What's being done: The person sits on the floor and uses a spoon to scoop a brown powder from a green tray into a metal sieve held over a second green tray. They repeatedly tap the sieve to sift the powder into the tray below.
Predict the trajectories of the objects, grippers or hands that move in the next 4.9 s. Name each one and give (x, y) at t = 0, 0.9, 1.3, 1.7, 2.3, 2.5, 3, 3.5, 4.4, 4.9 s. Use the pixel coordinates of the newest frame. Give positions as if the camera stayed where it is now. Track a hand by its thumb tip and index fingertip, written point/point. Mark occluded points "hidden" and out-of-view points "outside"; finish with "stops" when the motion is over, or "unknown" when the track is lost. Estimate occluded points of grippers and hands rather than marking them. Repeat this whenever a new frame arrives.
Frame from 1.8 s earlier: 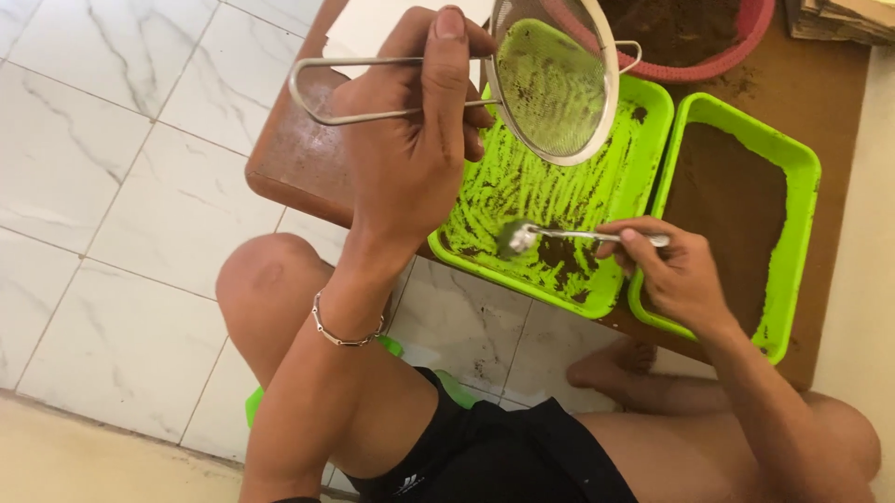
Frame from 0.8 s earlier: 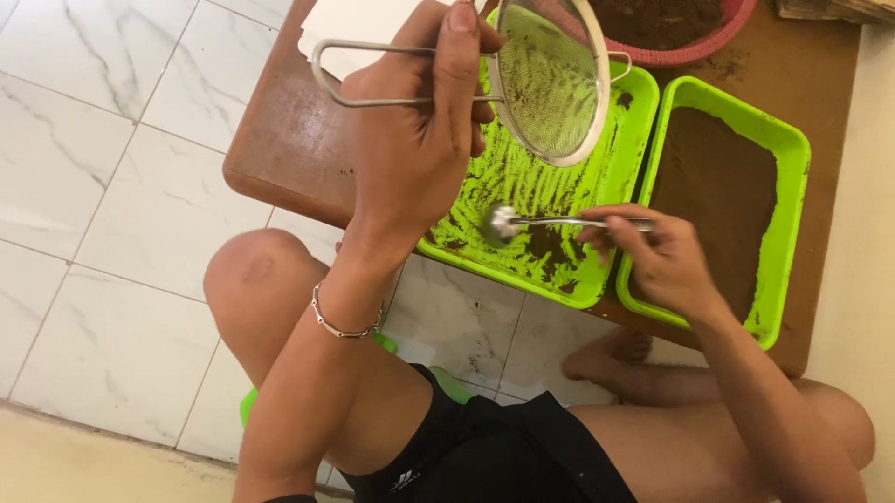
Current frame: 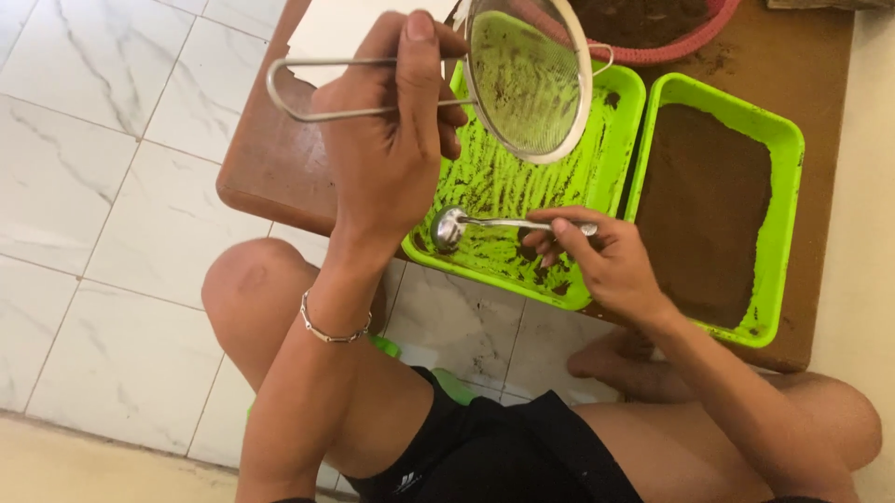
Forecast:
metal mesh sieve: (522, 75) (515, 80) (513, 83) (508, 81) (507, 81) (504, 81) (501, 84) (502, 89) (516, 87) (512, 91)
metal spoon: (503, 222) (518, 216) (482, 235) (496, 234) (487, 240) (479, 262) (478, 268) (460, 283) (517, 267) (527, 257)
left hand: (423, 32)/(466, 59) (408, 30)/(459, 42) (414, 34)/(461, 45) (418, 37)/(462, 46) (422, 39)/(465, 39) (427, 40)/(467, 46) (423, 37)/(465, 49) (430, 48)/(470, 50) stops
right hand: (554, 228)/(530, 214) (569, 226)/(547, 212) (539, 252)/(513, 234) (544, 242)/(522, 231) (526, 286)/(507, 259) (550, 322)/(493, 283) (538, 314)/(490, 291) (502, 321)/(464, 303) (580, 310)/(536, 286) (597, 282)/(559, 267)

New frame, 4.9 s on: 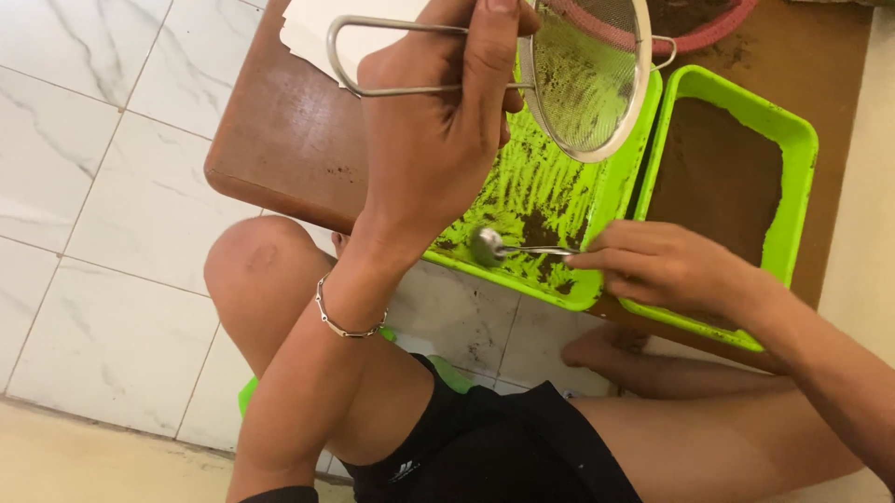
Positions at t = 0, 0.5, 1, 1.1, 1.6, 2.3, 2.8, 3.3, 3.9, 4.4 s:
metal mesh sieve: (580, 71) (583, 72) (576, 71) (584, 66) (582, 66) (596, 67) (583, 86) (549, 140) (543, 150) (537, 149)
metal spoon: (538, 250) (505, 228) (560, 213) (548, 209) (581, 207) (532, 238) (614, 206) (652, 111) (652, 97) (636, 98)
left hand: (503, 6)/(534, 30) (508, 10)/(542, 26) (491, 7)/(529, 29) (495, 7)/(532, 19) (495, 3)/(536, 13) (528, 1)/(549, 38) (540, 11)/(560, 39) (539, 36)/(549, 64) (556, 40)/(557, 64) (556, 48)/(555, 65)
right hand: (609, 278)/(573, 261) (572, 244)/(523, 226) (641, 226)/(585, 209) (626, 222)/(577, 205) (660, 233)/(612, 209) (598, 259)/(555, 239) (686, 244)/(650, 210) (693, 124)/(688, 103) (703, 133)/(664, 89) (672, 134)/(674, 119)

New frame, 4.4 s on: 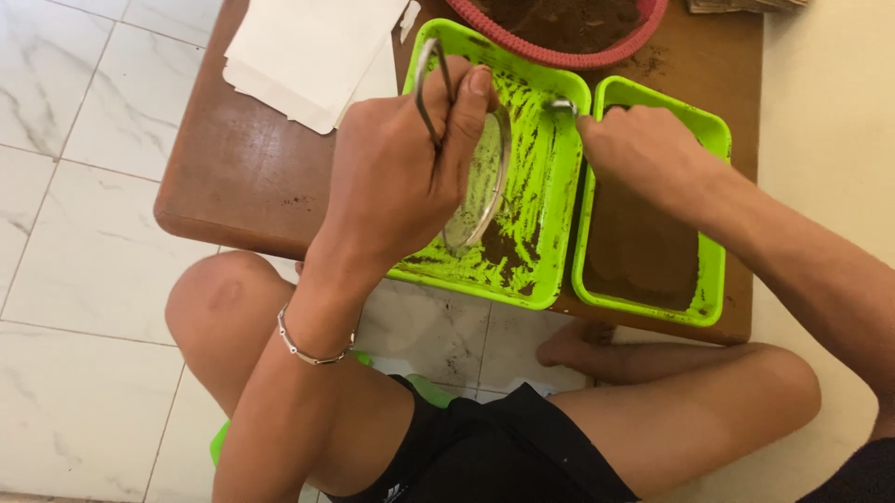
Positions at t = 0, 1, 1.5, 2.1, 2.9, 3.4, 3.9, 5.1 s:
metal spoon: (569, 110) (576, 123) (553, 245) (562, 216) (562, 229) (566, 263) (544, 278) (566, 298)
left hand: (481, 82)/(484, 95) (491, 91)/(481, 118) (493, 86)/(483, 112) (501, 89)/(493, 64) (509, 92)/(505, 94) (512, 90)/(501, 74) (517, 96)/(500, 83) (516, 106)/(498, 89)
right hand: (604, 141)/(604, 127) (598, 174)/(593, 128) (551, 337)/(567, 248) (539, 351)/(574, 222) (561, 307)/(565, 234) (572, 329)/(575, 272) (569, 338)/(550, 287) (586, 348)/(577, 308)

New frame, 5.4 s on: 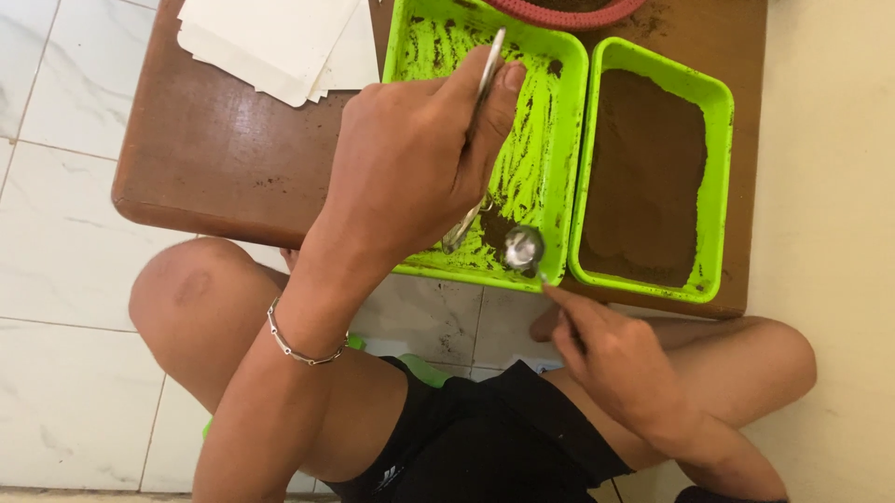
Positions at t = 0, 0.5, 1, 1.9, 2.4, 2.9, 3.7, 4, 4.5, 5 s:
metal spoon: (540, 275) (539, 276) (558, 252) (554, 269) (530, 250) (527, 244) (559, 261) (560, 258) (543, 267) (533, 267)
left hand: (507, 76)/(486, 58) (502, 85)/(487, 72) (506, 85)/(486, 86) (503, 86)/(485, 70) (494, 65)/(486, 60) (485, 60)/(482, 65) (479, 56)/(481, 63) (483, 73)/(485, 100) (452, 79)/(461, 106) (455, 84)/(464, 109)
right hand: (562, 326)/(549, 284) (571, 331)/(558, 288) (600, 313)/(581, 270) (640, 306)/(581, 271) (568, 320)/(551, 250) (558, 319)/(544, 248) (630, 273)/(596, 258) (645, 233)/(572, 228) (595, 251)/(571, 250) (594, 238)/(553, 233)

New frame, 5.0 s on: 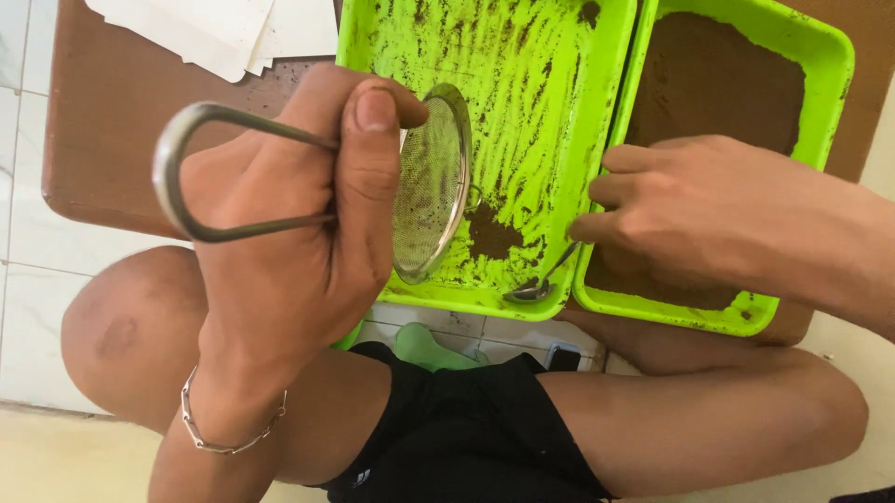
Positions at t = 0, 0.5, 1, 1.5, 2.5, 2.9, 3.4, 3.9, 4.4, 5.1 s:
metal mesh sieve: (427, 182) (423, 179) (414, 199) (417, 193) (418, 200) (411, 208) (420, 204) (425, 196) (447, 221) (512, 265)
metal spoon: (555, 265) (572, 267) (559, 268) (535, 279) (547, 268) (551, 264) (554, 273) (576, 257) (539, 342) (607, 292)
left hand: (378, 91)/(414, 115) (379, 102)/(421, 113) (372, 100)/(409, 128) (381, 96)/(409, 130) (383, 73)/(412, 114) (384, 80)/(415, 80) (392, 71)/(419, 61) (392, 64)/(431, 100) (416, 72)/(440, 111) (457, 138)/(486, 168)
right hand: (643, 236)/(588, 222) (664, 254)/(618, 222) (633, 242)/(583, 210) (617, 243)/(640, 238) (595, 287)/(601, 269) (616, 296)/(623, 288) (591, 236)/(580, 226) (653, 237)/(613, 210) (595, 346)/(570, 332) (608, 350)/(649, 311)

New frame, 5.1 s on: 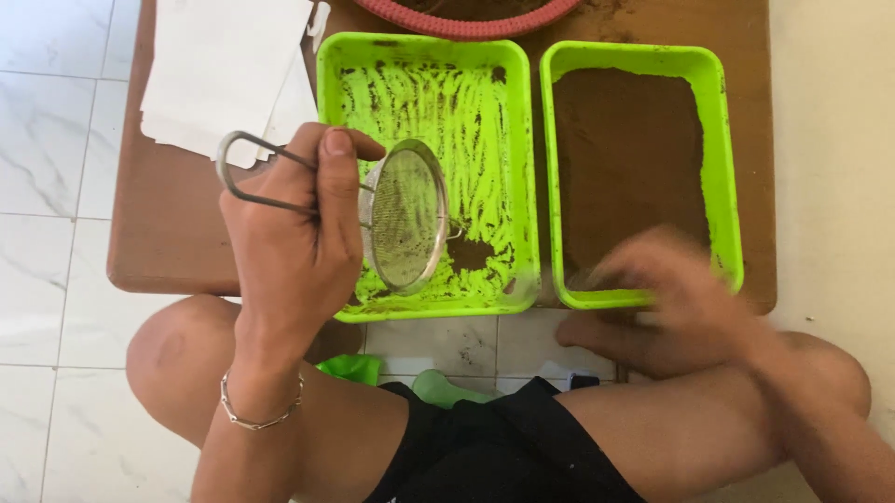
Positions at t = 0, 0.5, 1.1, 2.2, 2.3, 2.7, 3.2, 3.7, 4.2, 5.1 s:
metal mesh sieve: (401, 214) (417, 218) (408, 210) (431, 194) (430, 192) (429, 201) (429, 210) (422, 197) stops
metal spoon: (562, 284) (681, 174) (678, 185) (539, 259) (534, 251) (516, 250) (500, 227) (487, 210) (484, 209) (523, 232)
left hand: (339, 135)/(377, 159) (356, 140)/(388, 162) (340, 131)/(376, 153) (387, 267)/(388, 255) (380, 267)/(380, 260) (370, 283)/(385, 263) (367, 291)/(382, 271) (337, 241)/(368, 236) (334, 243)/(370, 237) (343, 237)/(358, 233)
right hand: (576, 336)/(598, 293) (720, 201)/(704, 205) (734, 206)/(728, 201) (573, 244)/(570, 237) (567, 237)/(566, 231) (543, 227)/(556, 230) (536, 202)/(537, 207) (534, 175)/(534, 197) (525, 180)/(530, 215) (545, 203)/(556, 199)

